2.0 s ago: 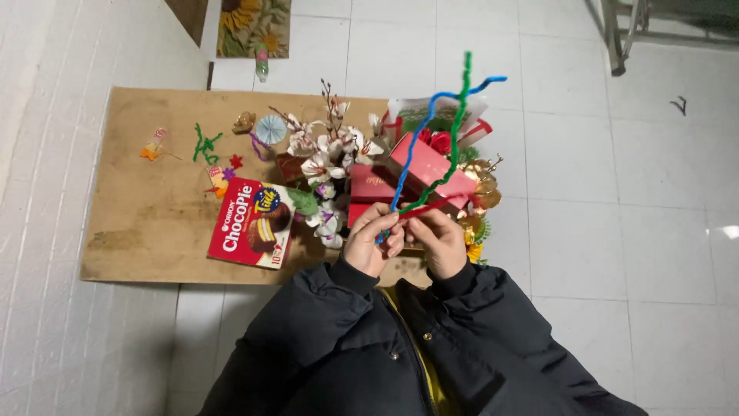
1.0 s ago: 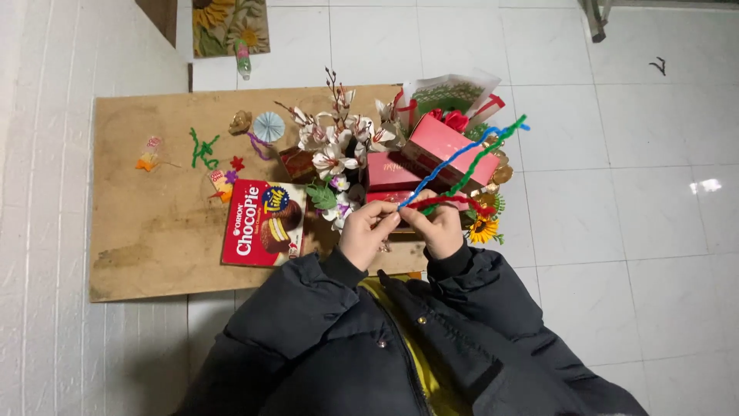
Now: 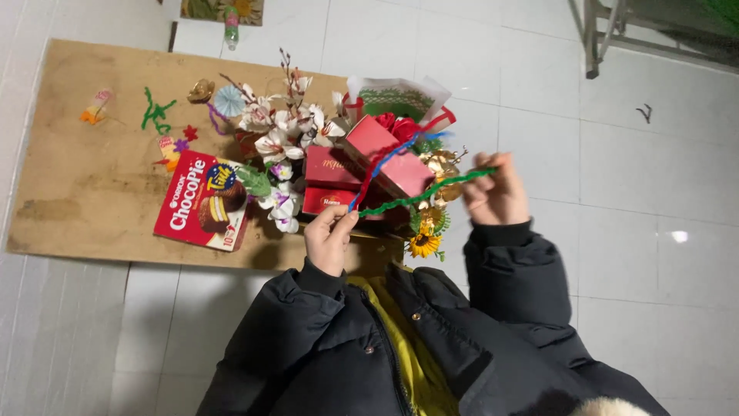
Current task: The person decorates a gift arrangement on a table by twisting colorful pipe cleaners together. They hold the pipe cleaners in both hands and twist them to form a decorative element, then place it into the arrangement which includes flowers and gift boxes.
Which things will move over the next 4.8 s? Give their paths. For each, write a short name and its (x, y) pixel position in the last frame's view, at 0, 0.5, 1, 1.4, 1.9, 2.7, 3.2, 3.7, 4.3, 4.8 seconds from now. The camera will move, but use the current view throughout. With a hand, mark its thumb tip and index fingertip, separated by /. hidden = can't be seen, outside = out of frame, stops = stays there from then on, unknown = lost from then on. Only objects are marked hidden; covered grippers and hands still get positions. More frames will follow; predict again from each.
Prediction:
red, blue and green pipe cleaner bunch: (387, 188) (385, 181) (373, 190) (359, 198) (378, 180) (427, 211) (396, 180) (330, 185) (301, 179) (390, 207)
left hand: (353, 214)/(355, 219) (353, 207)/(354, 207) (334, 209)/(339, 200) (322, 217)/(326, 207) (339, 207)/(348, 205) (381, 224)/(381, 225) (364, 215)/(362, 208) (316, 211)/(314, 211) (295, 195)/(291, 194) (384, 219)/(379, 214)
right hand: (504, 157)/(494, 164) (363, 202)/(366, 195) (347, 195)/(353, 196) (342, 200)/(347, 201) (354, 198)/(366, 188) (378, 213)/(372, 216) (380, 186)/(377, 181) (371, 180)/(357, 173) (368, 201)/(362, 197) (380, 226)/(389, 213)

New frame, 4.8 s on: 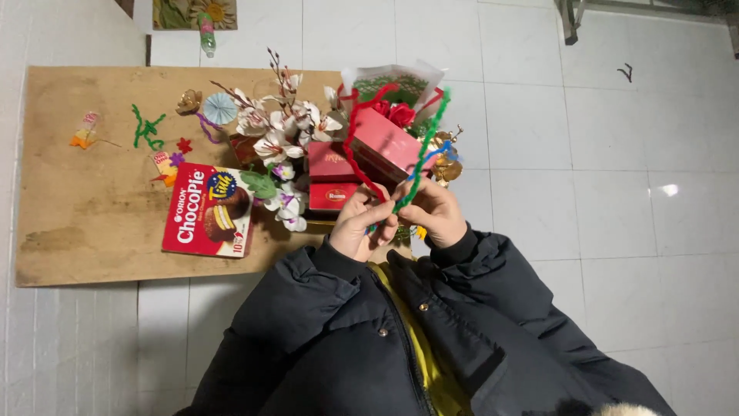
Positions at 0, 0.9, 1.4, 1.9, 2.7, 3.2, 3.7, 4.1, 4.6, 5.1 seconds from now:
red, blue and green pipe cleaner bunch: (398, 191) (411, 191) (378, 192) (348, 197) (370, 185) (397, 187) (377, 174) (341, 181) (328, 181) (363, 163)
left hand: (393, 203)/(387, 199) (398, 211)/(393, 196) (354, 209)/(357, 203) (325, 212)/(330, 211) (364, 195)/(363, 202) (389, 207)/(390, 209) (363, 198)/(365, 192) (337, 208)/(335, 209) (308, 211)/(306, 213) (339, 190)/(340, 189)
right hand: (392, 210)/(398, 197) (398, 203)/(407, 203) (354, 203)/(359, 197) (335, 206)/(338, 208) (375, 201)/(379, 197) (396, 198)/(394, 193) (370, 173)/(370, 169) (337, 185)/(343, 166) (309, 200)/(316, 196) (340, 181)/(341, 184)

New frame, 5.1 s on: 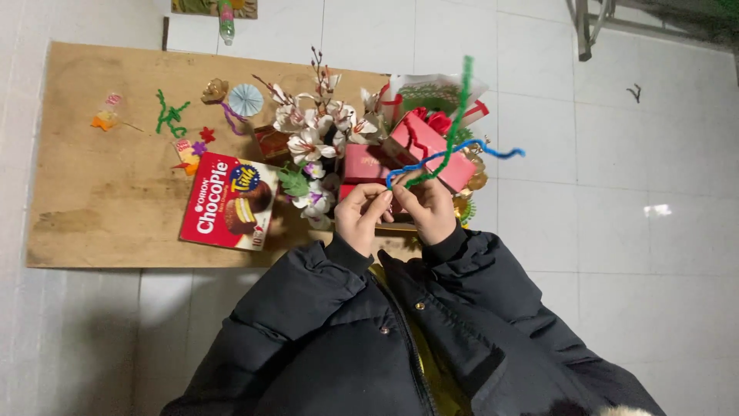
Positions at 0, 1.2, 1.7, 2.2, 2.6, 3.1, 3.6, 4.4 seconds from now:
red, blue and green pipe cleaner bunch: (418, 171) (455, 187) (427, 210) (403, 223) (432, 202) (444, 206) (452, 213) (399, 197)
left hand: (389, 195)/(389, 194) (400, 212)/(391, 196) (354, 205)/(354, 203) (364, 228)/(366, 213) (402, 221)/(398, 218) (438, 216)/(440, 219) (436, 221)/(434, 223) (373, 219)/(369, 220)
right hand: (395, 187)/(396, 190) (434, 190)/(431, 183) (403, 207)/(402, 202) (368, 223)/(368, 219) (404, 217)/(418, 207) (460, 215)/(451, 215) (443, 224)/(445, 224) (468, 190)/(460, 209)

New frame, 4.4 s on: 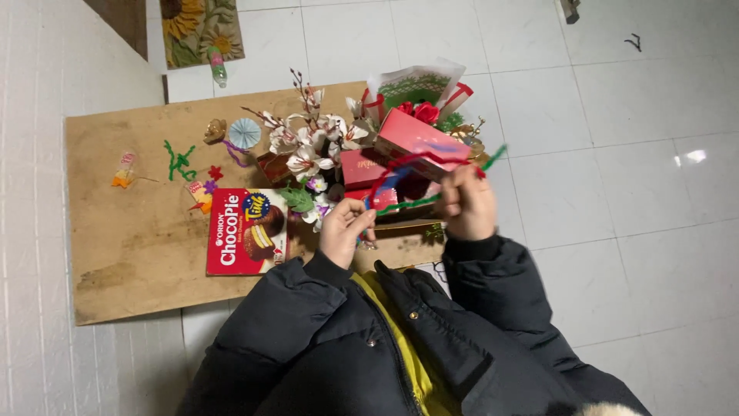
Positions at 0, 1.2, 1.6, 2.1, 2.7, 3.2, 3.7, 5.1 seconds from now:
red, blue and green pipe cleaner bunch: (395, 188) (451, 180) (475, 167) (452, 199) (395, 192) (406, 198) (447, 183) (439, 180)
left hand: (374, 215)/(371, 217) (441, 210)/(439, 208) (460, 217)/(462, 216) (431, 247)/(431, 246) (378, 230)/(376, 225) (381, 228)/(382, 221) (408, 212)/(417, 207) (409, 206)/(410, 206)
right hand: (461, 167)/(458, 188) (444, 197)/(442, 188) (463, 185)/(461, 190) (496, 136)/(497, 119) (378, 221)/(382, 214) (389, 215)/(391, 209) (424, 200)/(423, 187) (419, 197)/(424, 192)

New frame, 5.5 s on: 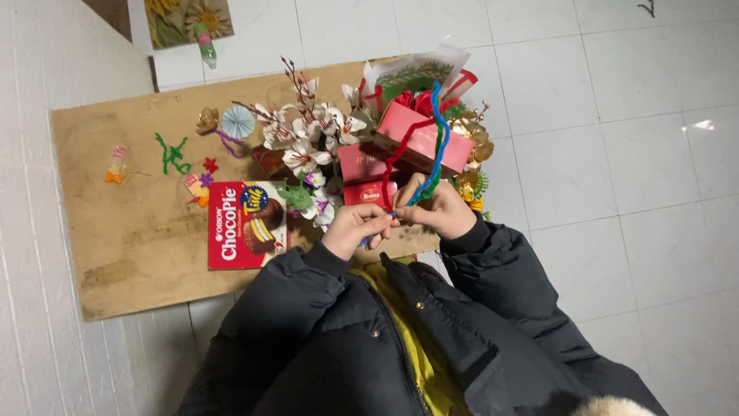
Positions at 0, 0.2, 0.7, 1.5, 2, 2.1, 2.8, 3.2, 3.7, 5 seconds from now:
red, blue and green pipe cleaner bunch: (415, 190) (402, 195) (402, 196) (431, 188) (435, 188) (426, 192) (412, 212) (409, 195) (436, 180) (395, 187)
left hand: (392, 219)/(392, 226) (378, 226)/(374, 236) (393, 229)/(392, 238) (433, 208)/(438, 217) (432, 213)/(434, 221) (424, 216)/(424, 222) (397, 234)/(403, 223) (398, 221)/(398, 210) (435, 198)/(441, 198) (390, 200)/(391, 198)
right hand: (391, 214)/(395, 207) (372, 224)/(374, 216) (392, 207)/(384, 211) (581, 96)/(571, 98) (434, 215)/(441, 208) (422, 222)/(428, 212) (410, 231)/(411, 226) (412, 208)/(417, 206) (439, 195)/(442, 188) (386, 198)/(384, 190)

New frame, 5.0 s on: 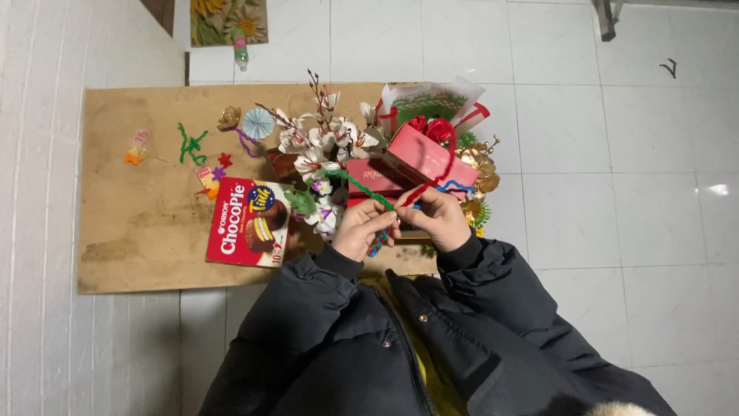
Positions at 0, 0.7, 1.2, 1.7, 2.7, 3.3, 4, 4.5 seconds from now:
red, blue and green pipe cleaner bunch: (402, 202) (423, 205) (452, 212) (443, 212) (380, 200) (432, 188) (433, 196) (380, 217)
left hand: (395, 214)/(396, 213) (417, 204)/(416, 207) (444, 213)/(442, 214) (432, 220)/(432, 220) (377, 224)/(379, 219) (424, 204)/(420, 202) (426, 216)/(425, 215) (375, 231)/(376, 237)
right hand: (391, 211)/(391, 203) (432, 220)/(432, 211) (454, 220)/(457, 213) (439, 220)/(440, 216) (380, 223)/(379, 211) (428, 198)/(425, 192) (433, 213)/(433, 208) (422, 193)/(421, 190)

